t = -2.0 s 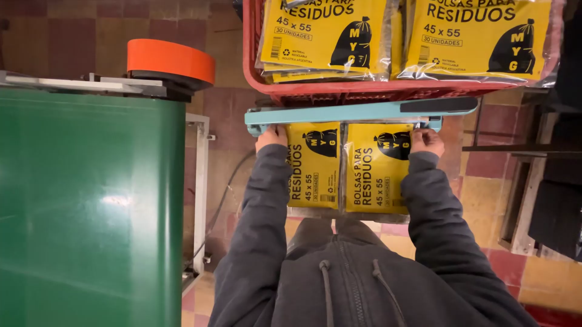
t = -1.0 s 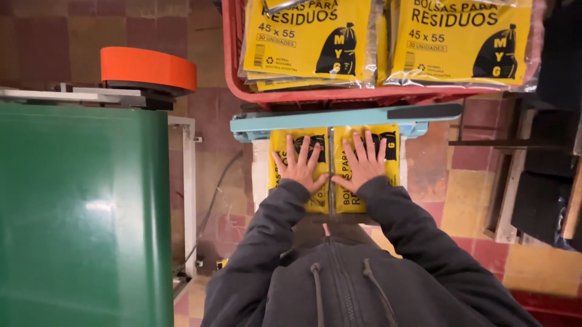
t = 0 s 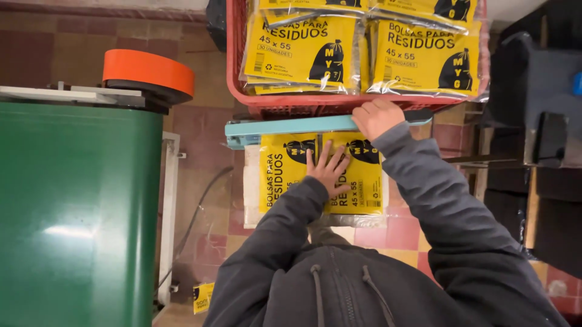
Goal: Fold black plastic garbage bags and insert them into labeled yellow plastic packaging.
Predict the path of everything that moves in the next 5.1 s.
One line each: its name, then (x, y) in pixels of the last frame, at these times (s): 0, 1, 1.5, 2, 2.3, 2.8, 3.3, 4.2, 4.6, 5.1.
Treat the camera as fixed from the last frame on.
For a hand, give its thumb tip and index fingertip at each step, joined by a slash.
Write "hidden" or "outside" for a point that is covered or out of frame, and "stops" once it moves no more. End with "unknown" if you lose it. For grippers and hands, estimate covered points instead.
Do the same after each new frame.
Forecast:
yellow pack of garbage bags: (287, 173) (289, 176) (289, 175) (289, 176) (287, 176) (287, 174) (287, 175) (293, 173) (301, 173) (308, 193)
yellow pack of garbage bags: (353, 174) (353, 175) (354, 174) (351, 173) (351, 173) (351, 173) (351, 173) (351, 173) (357, 168) (322, 191)
teal heat sealer lever: (329, 124) (326, 127) (324, 128) (318, 132) (317, 130) (316, 130) (316, 129) (324, 127) (315, 110) (315, 110)
left hand: (350, 189)/(348, 156) (333, 174)/(315, 144) (346, 179)/(346, 154) (335, 195)/(326, 163) (326, 205)/(312, 173) (328, 207)/(312, 173) (328, 207)/(312, 173) (296, 174)/(262, 156) (297, 171)/(286, 163) (307, 193)/(294, 180)
right hand: (355, 117)/(360, 116) (350, 124)/(349, 117) (351, 125)/(348, 118) (342, 128)/(345, 119) (340, 126)/(343, 116) (340, 126)/(344, 116) (341, 126)/(344, 118) (357, 129)/(355, 123) (368, 163)/(381, 159) (333, 198)/(333, 184)

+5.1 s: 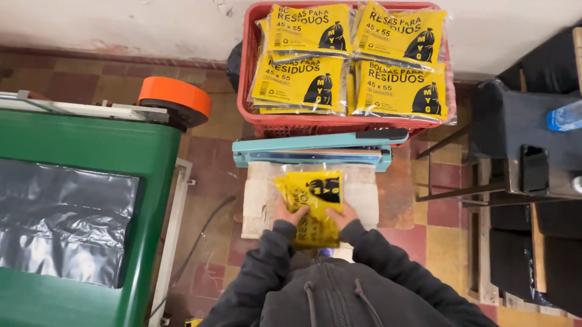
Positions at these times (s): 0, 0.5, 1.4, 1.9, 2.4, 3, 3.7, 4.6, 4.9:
yellow pack of garbage bags: (305, 207) (366, 114) hidden hidden hidden hidden hidden hidden hidden
yellow pack of garbage bags: (318, 205) (394, 95) hidden hidden hidden hidden hidden hidden hidden
stack of black garbage bags: (62, 223) (62, 223) outside outside outside (49, 222) (38, 226) (125, 204) (75, 214)
left hand: (304, 206)/(292, 195) (328, 147)/(318, 108) (152, 267)/(113, 259) (135, 260)/(103, 260) (55, 273)/(65, 272) (57, 261)/(60, 260) (60, 264)/(42, 267) (82, 227)/(90, 229) (85, 211)/(72, 205)
right hand: (327, 210)/(328, 198) (403, 107)/(406, 90) (138, 186)/(137, 160) (126, 171)/(135, 161) (71, 165)/(75, 167) (27, 183)/(14, 174) (113, 201)/(96, 198) (164, 182)/(166, 185) (62, 225)/(47, 210)

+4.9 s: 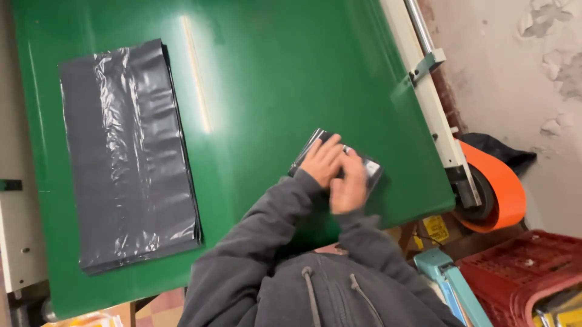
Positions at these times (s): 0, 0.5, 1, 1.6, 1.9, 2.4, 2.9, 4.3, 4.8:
stack of black garbage bags: (336, 165) (337, 175) (353, 162) stops
stack of black garbage bags: (130, 156) (130, 156) (142, 154) (149, 144) (150, 149) (186, 146) (195, 151) (227, 176) (227, 170)
left hand: (336, 163)/(339, 151) (340, 171)/(332, 136) (207, 233)/(171, 200) (178, 244)/(170, 233) (160, 264)/(143, 246) (114, 179)/(110, 176) (116, 177)/(116, 178) (161, 169)/(179, 181) (158, 191)/(152, 184)
right hand: (335, 178)/(345, 157) (332, 190)/(354, 158) (256, 210)/(255, 198) (191, 200)/(205, 200) (201, 213)/(218, 211) (219, 116)/(227, 124) (170, 89)/(168, 71) (237, 199)/(240, 194) (199, 177)/(190, 139)

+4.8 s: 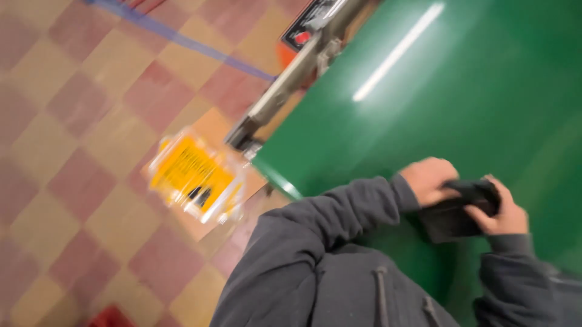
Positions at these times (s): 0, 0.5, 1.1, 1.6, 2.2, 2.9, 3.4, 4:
stack of black garbage bags: (459, 209) (407, 210) (400, 215) (399, 220) (412, 279) (365, 235) (370, 227) (368, 220)
yellow printed packaging sleeve: (193, 174) (192, 168) (191, 167) (193, 171) (405, 164) (383, 155) (384, 155) (358, 163)
left hand: (457, 194)/(451, 181) (219, 191)/(218, 188) (214, 185)/(208, 186) (190, 172)/(192, 175) (389, 202)/(388, 193) (398, 200)/(402, 196) (343, 188)/(334, 185) (335, 201)/(332, 196)
right hand: (468, 206)/(505, 180) (417, 211)/(425, 207) (412, 218)/(416, 210) (413, 223)/(417, 209) (436, 288)/(439, 269) (383, 233)/(393, 219) (407, 203)/(404, 205) (405, 196)/(403, 194)

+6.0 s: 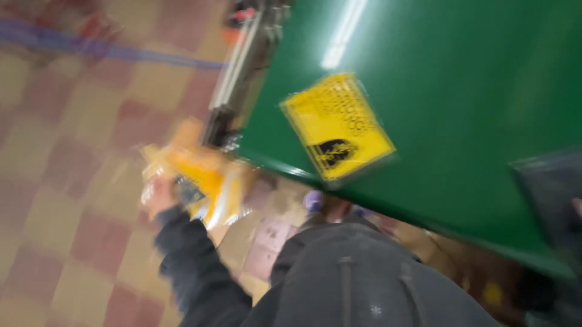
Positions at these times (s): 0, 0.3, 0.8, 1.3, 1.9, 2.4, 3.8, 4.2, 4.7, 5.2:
stack of black garbage bags: (555, 200) (537, 199) (542, 222) (472, 228) (454, 207) (447, 232) hidden hidden hidden hidden
yellow printed packaging sleeve: (338, 129) (338, 129) (338, 129) (338, 129) (338, 129) (338, 129) hidden (328, 121) (354, 126) (408, 268)
yellow printed packaging sleeve: (186, 173) (378, 122) (474, 132) (485, 132) (481, 133) (464, 184) (331, 125) (336, 123) (351, 120) outside
left hand: (176, 179)/(173, 174) (403, 142)/(403, 140) (464, 187)/(464, 175) (485, 181)/(488, 169) (432, 166)/(421, 162) (421, 206)/(418, 203) (365, 141)/(342, 102) (375, 148)/(357, 102) (369, 143)/(350, 97) outside

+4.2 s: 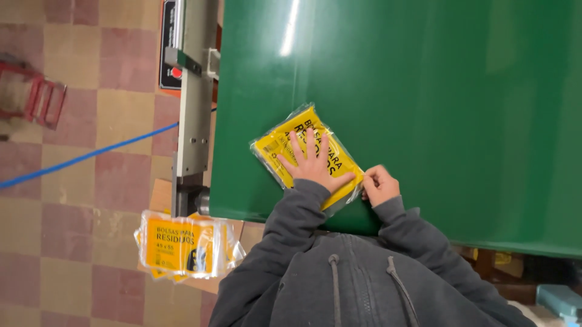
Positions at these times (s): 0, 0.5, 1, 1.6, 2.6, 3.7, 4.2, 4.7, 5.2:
yellow printed packaging sleeve: (300, 156) (325, 165) (409, 274) outside outside outside outside outside outside
yellow printed packaging sleeve: (307, 161) (318, 173) outside outside outside outside outside outside outside
left hand: (353, 175)/(324, 133) (344, 179)/(314, 138) outside outside (549, 321)/(537, 310) outside outside outside outside
right hand: (364, 176)/(365, 178) (368, 186)/(372, 186) outside outside outside outside outside outside outside

